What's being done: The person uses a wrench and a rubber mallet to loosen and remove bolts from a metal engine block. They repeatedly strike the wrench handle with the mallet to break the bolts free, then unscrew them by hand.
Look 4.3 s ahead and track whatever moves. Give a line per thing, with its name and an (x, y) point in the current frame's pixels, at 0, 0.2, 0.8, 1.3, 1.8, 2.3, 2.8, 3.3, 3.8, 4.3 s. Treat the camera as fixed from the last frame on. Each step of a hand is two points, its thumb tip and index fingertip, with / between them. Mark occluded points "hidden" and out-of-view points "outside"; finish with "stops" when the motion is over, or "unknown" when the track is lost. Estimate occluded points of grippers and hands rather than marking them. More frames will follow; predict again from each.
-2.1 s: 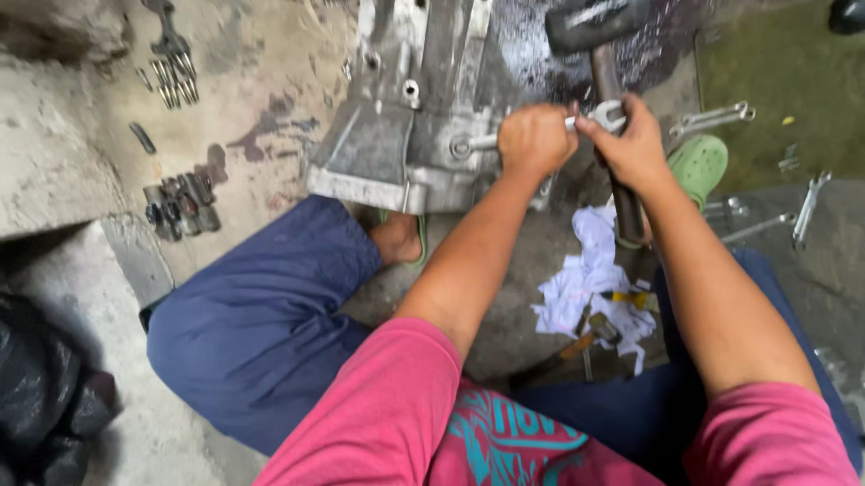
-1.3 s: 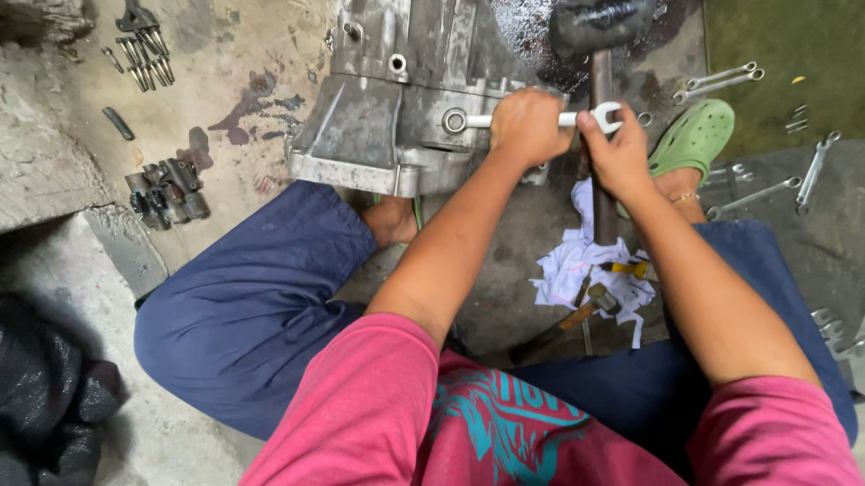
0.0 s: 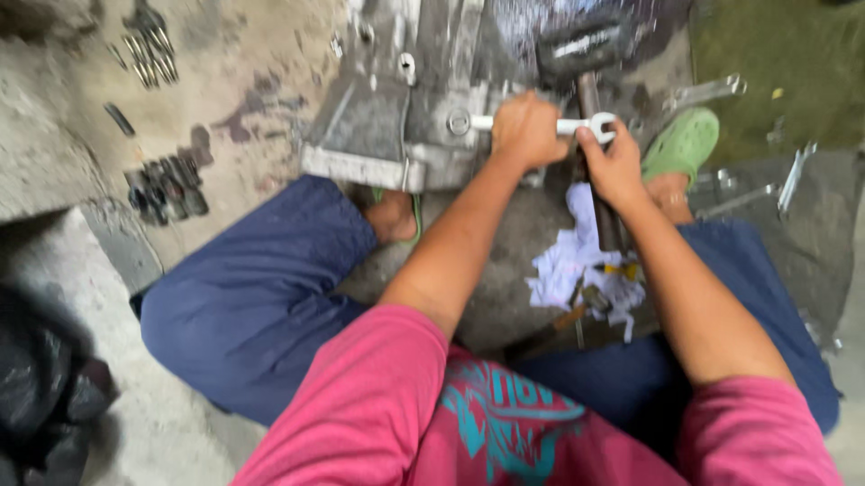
large silver combination wrench: (532, 126) (530, 129) (530, 131) (530, 134) (534, 135) (531, 141) (545, 122) (533, 89) (538, 93) (539, 98)
black rubber mallet: (593, 119) (589, 130) (584, 133) (751, 61) (740, 48) (690, 123) (747, 150) (720, 121) (649, 87) (646, 74)
left hand: (568, 133)/(553, 124) (563, 147)/(553, 134) (534, 195)/(540, 119) (537, 154)/(541, 126) (538, 153)/(545, 125) (536, 167)/(538, 141) (561, 134)/(549, 119) (562, 89)/(538, 86) (563, 99)/(539, 89) (546, 123)/(538, 104)
right hand: (578, 127)/(585, 125) (580, 137)/(588, 130) (578, 140)/(585, 141) (749, 110)/(794, 102) (762, 107)/(795, 74) (733, 155)/(743, 128) (723, 178)/(760, 165) (695, 153)/(719, 155) (605, 85)/(609, 83) (597, 74)/(603, 77)

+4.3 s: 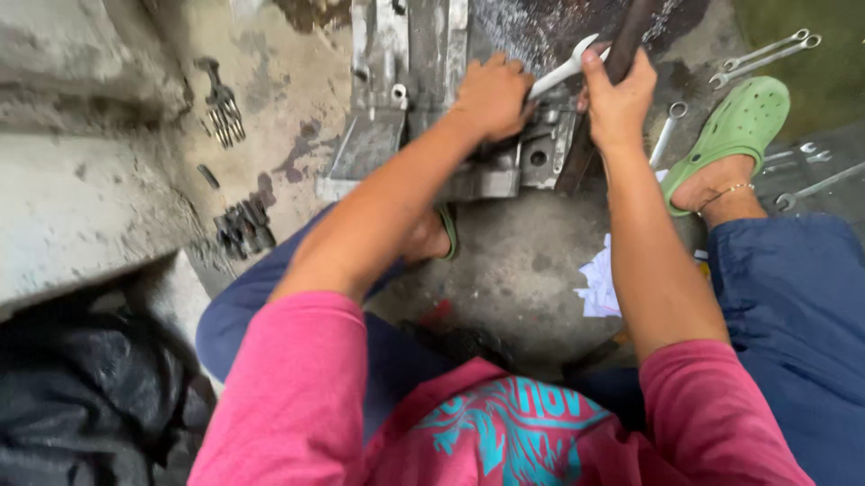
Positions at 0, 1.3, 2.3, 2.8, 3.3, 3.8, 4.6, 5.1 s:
large silver combination wrench: (532, 90) (525, 89) (522, 82) (516, 86) (515, 88) (514, 92) (519, 98) (506, 91)
black rubber mallet: (626, 40) (608, 60) (603, 57) (604, 61) (632, 134) (607, 195) stops
gray metal engine block housing: (426, 92) (426, 92) (426, 92) (426, 92) (426, 92) (426, 92) (420, 91) (400, 85)
left hand: (546, 115)/(536, 97) (528, 105)/(516, 88) (556, 96)/(545, 84) (571, 76)/(552, 65) (564, 65)/(547, 65) (559, 65)/(554, 74) (440, 195)/(424, 148) (418, 162)/(407, 135)
right hand: (587, 53)/(598, 54) (579, 55)/(586, 61) (577, 47)/(584, 53) (578, 49)/(585, 53) (611, 126)/(631, 134) (555, 37)/(569, 12) (516, 102)/(561, 84) (497, 107)/(542, 62)

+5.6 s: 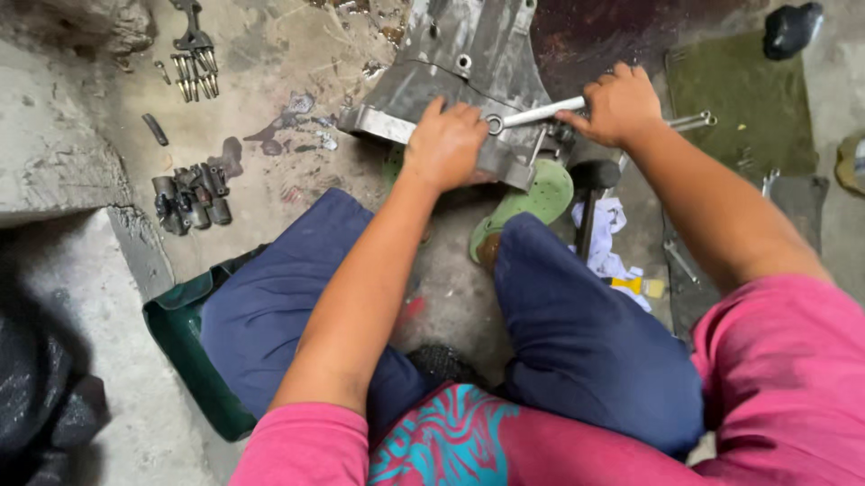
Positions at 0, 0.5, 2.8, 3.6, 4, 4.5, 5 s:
large silver combination wrench: (562, 107) (557, 108) (541, 125) (569, 107) (572, 108) (572, 111) (591, 162)
black rubber mallet: (588, 216) (588, 216) hidden (593, 210) (731, 92) hidden hidden
left hand: (484, 175)/(477, 131) (536, 178)/(511, 132) (568, 137)/(567, 105) (591, 133)/(577, 99) (586, 131)/(578, 96) (591, 132)/(580, 106) (615, 153)/(605, 135)
right hand: (553, 118)/(594, 99) (548, 127)/(592, 109) (558, 146)/(565, 127) (573, 225)/(587, 230) (723, 121)/(738, 120) (718, 52)/(739, 49) (709, 89)/(734, 86)

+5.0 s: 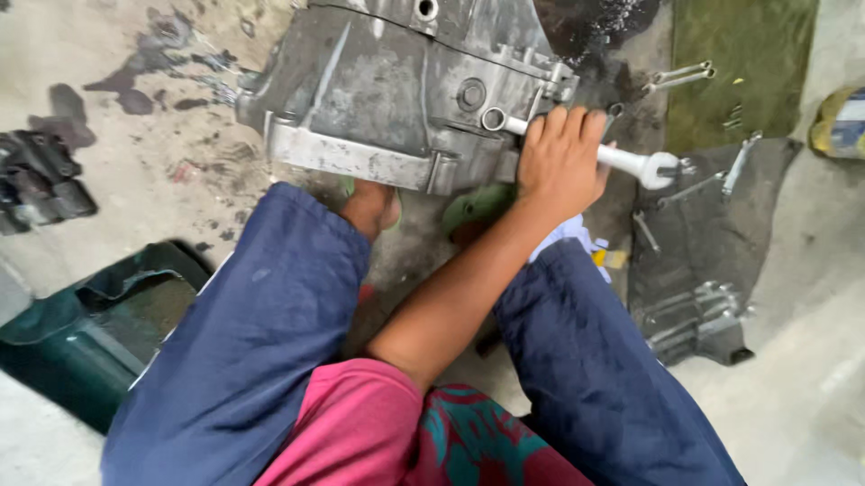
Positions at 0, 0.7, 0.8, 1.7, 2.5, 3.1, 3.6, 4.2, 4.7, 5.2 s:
large silver combination wrench: (580, 146) (558, 72) (557, 79) (536, 102) (550, 89) (561, 56) (550, 85) (538, 96) stops
black rubber mallet: hidden (683, 55) (684, 60) (625, 135) (677, 117) (672, 23) (662, 102) (644, 124) stops
left hand: (613, 137)/(603, 111) (599, 87)/(579, 71) (597, 81)/(577, 66) (570, 137)/(552, 105) (587, 117)/(562, 91) (599, 57)/(567, 47) (567, 105)/(566, 77) (553, 117)/(550, 89) (578, 127)/(556, 95) (560, 154)/(559, 87)
right hand: (751, 54)/(781, 50) (638, 70)/(656, 79) (634, 72)/(649, 74) (589, 142)/(591, 152) (646, 115)/(649, 124) (638, 18)/(648, 29) (633, 89)/(638, 105) (614, 118)/(614, 128) (618, 119)/(620, 128) (622, 125)/(623, 131)

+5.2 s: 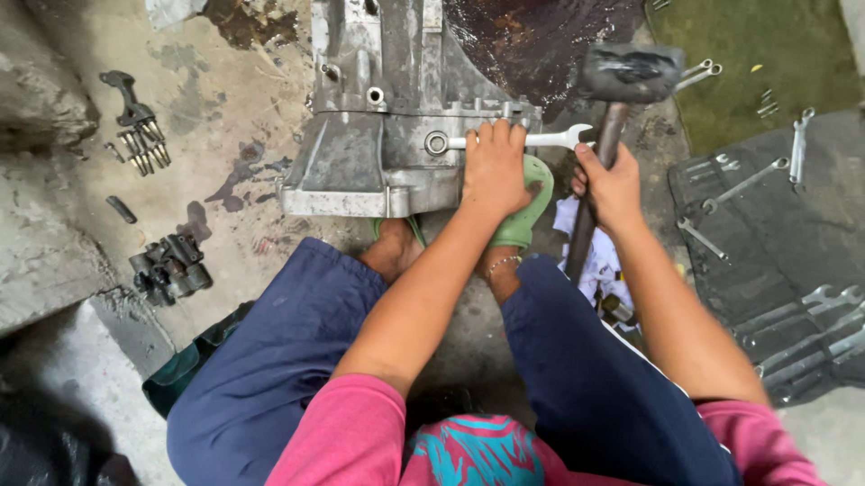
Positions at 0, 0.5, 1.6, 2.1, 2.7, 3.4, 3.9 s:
large silver combination wrench: (508, 140) (512, 141) (504, 178) (524, 122) (496, 95) (513, 57) (345, 120)
black rubber mallet: (610, 142) (722, 23) (643, 176) (711, 165) (653, 168) (624, 150) (639, 258)
left hand: (537, 182)/(517, 130) (537, 191)/(521, 129) (525, 163)/(518, 153) (548, 120)/(521, 118) (527, 81)/(494, 87) (529, 66)/(528, 36) (409, 120)/(355, 111)
right hand: (582, 145)/(589, 150) (712, 63)/(737, 48) (672, 191)/(689, 172) (683, 178)/(693, 178) (626, 157)/(633, 167) (602, 139)/(609, 148) (619, 260)/(630, 259)

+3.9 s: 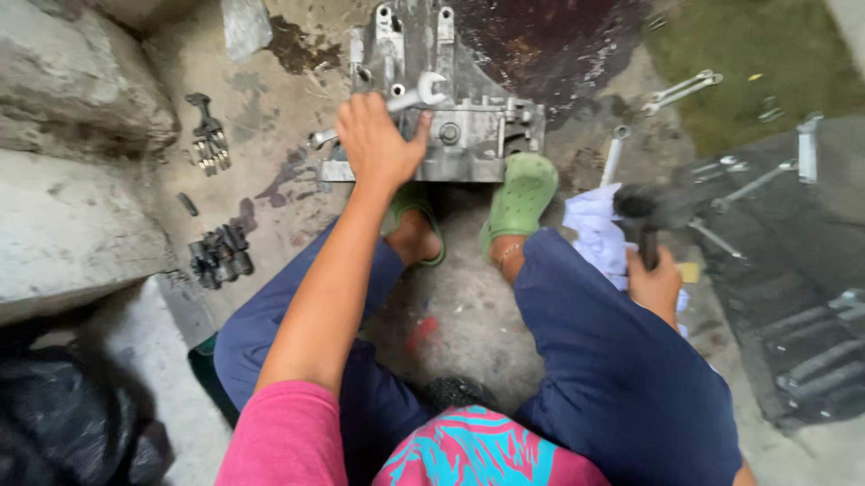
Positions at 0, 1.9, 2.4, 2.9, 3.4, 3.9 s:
large silver combination wrench: (380, 112) hidden hidden hidden (399, 64) (417, 61)
gray metal engine block housing: (426, 97) (412, 104) (416, 89) (415, 101) (427, 97) (446, 93)
right hand: (627, 247)/(640, 249) (468, 87)/(482, 57) (477, 110)/(507, 73) (456, 172)/(498, 137) (475, 196)/(512, 163) (479, 221)/(501, 189)

